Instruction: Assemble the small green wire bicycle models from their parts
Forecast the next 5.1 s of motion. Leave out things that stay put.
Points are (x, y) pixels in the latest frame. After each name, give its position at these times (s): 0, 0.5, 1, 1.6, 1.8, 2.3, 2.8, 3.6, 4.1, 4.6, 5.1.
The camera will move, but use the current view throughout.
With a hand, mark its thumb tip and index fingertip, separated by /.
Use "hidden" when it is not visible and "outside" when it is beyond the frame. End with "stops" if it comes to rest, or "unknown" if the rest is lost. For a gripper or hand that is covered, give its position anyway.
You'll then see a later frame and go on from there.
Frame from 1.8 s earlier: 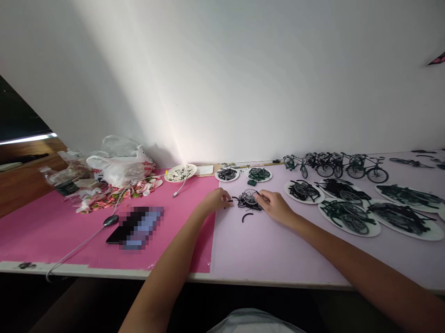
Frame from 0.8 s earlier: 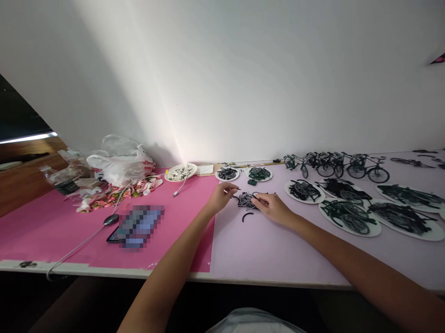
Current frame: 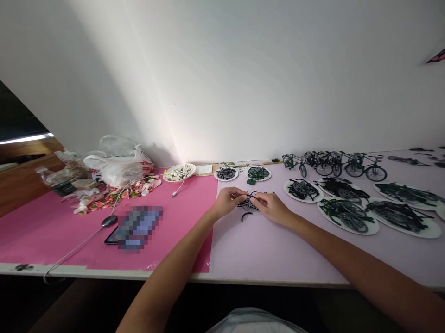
curved dark mudguard: (245, 214) (245, 214) (245, 214) (245, 214) (245, 214) (245, 214) (245, 214) (245, 214) (245, 214) (245, 215) (239, 204)
left hand: (249, 196)/(249, 195) (250, 198)/(251, 195) (249, 197)/(252, 196) (251, 205)/(251, 186) (246, 202)/(250, 182) (251, 209)/(253, 184) (252, 208)/(251, 190) (253, 209)/(253, 187) (249, 206)/(246, 185) (249, 217)/(246, 214) (242, 206)/(243, 209)

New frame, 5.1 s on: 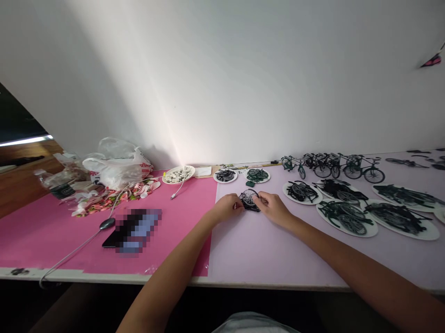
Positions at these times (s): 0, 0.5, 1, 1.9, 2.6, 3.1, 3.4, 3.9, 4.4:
curved dark mudguard: (238, 206) (237, 196) (237, 196) (242, 192) (245, 192) hidden hidden hidden hidden
left hand: (241, 209)/(242, 212) (238, 199)/(240, 200) (237, 198)/(242, 198) (244, 194)/(243, 195) (245, 195)/(245, 194) (247, 195)/(248, 196) stops
right hand: (253, 198)/(267, 205) (256, 193)/(268, 202) (256, 193)/(267, 202) (253, 197)/(264, 205) (252, 199)/(261, 208) (247, 214)/(248, 193) stops

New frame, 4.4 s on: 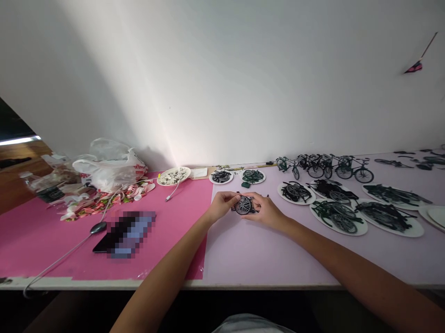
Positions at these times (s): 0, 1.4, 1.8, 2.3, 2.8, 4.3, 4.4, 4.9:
small spoked bicycle wheel: (243, 205) (247, 196) (232, 195) (214, 201) hidden hidden hidden (214, 202)
small spoked bicycle wheel: hidden hidden (262, 208) (262, 208) (262, 208) (268, 201) (266, 201) (258, 198)
left hand: (242, 197)/(243, 200) (246, 200)/(243, 188) (230, 188)/(231, 187) (214, 195)/(217, 193) (227, 203)/(233, 198) (228, 198)/(231, 199) (229, 198)/(231, 199) (236, 195)/(237, 199)
right hand: (242, 217)/(242, 195) (245, 205)/(248, 186) (251, 196)/(250, 194) (251, 205)/(256, 203) (254, 204)/(256, 204) (262, 205)/(269, 200) (262, 200)/(269, 200) (250, 198)/(256, 204)

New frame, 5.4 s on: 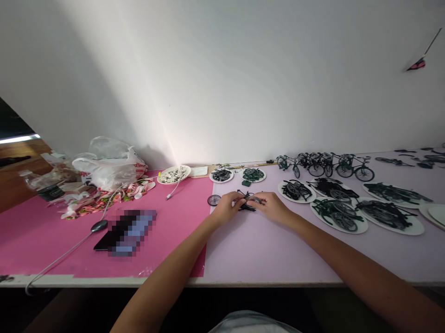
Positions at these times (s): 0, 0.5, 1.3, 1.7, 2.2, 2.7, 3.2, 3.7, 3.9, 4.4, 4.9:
left hand: (246, 199)/(246, 203) (249, 201)/(248, 205) (249, 203)/(246, 210) (249, 203)/(247, 211) (248, 202)/(243, 211) (246, 201)/(248, 208) (245, 202)/(249, 208) (249, 200)/(242, 210) stops
right hand: (247, 202)/(252, 207) (247, 201)/(252, 207) (250, 199)/(259, 207) (251, 197)/(259, 207) (251, 197)/(259, 207) (249, 199)/(258, 209) (249, 199)/(258, 209) (253, 194)/(259, 204) stops

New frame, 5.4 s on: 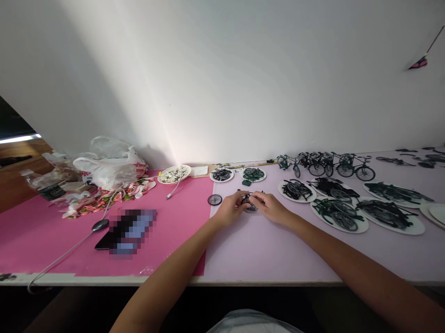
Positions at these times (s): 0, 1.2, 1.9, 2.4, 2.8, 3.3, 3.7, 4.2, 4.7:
right hand: (250, 197)/(252, 204) (257, 203)/(260, 205) (251, 198)/(254, 200) (251, 198)/(251, 198) (253, 197)/(258, 205) (251, 201)/(250, 205) stops

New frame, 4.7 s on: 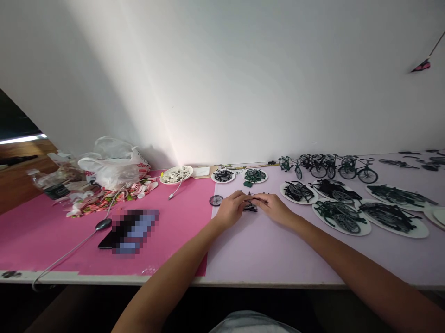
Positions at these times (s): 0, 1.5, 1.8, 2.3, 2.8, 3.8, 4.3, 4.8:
left hand: (246, 202)/(253, 198) (244, 202)/(253, 196) (243, 199)/(249, 193) (241, 198)/(249, 193) (241, 198)/(250, 194) (247, 199)/(247, 191) stops
right hand: (252, 200)/(248, 201) (254, 201)/(253, 207) (252, 201)/(257, 208) (251, 202)/(261, 209) (250, 203)/(262, 210) (255, 196)/(257, 203) (254, 197)/(259, 205) (253, 199)/(261, 207)

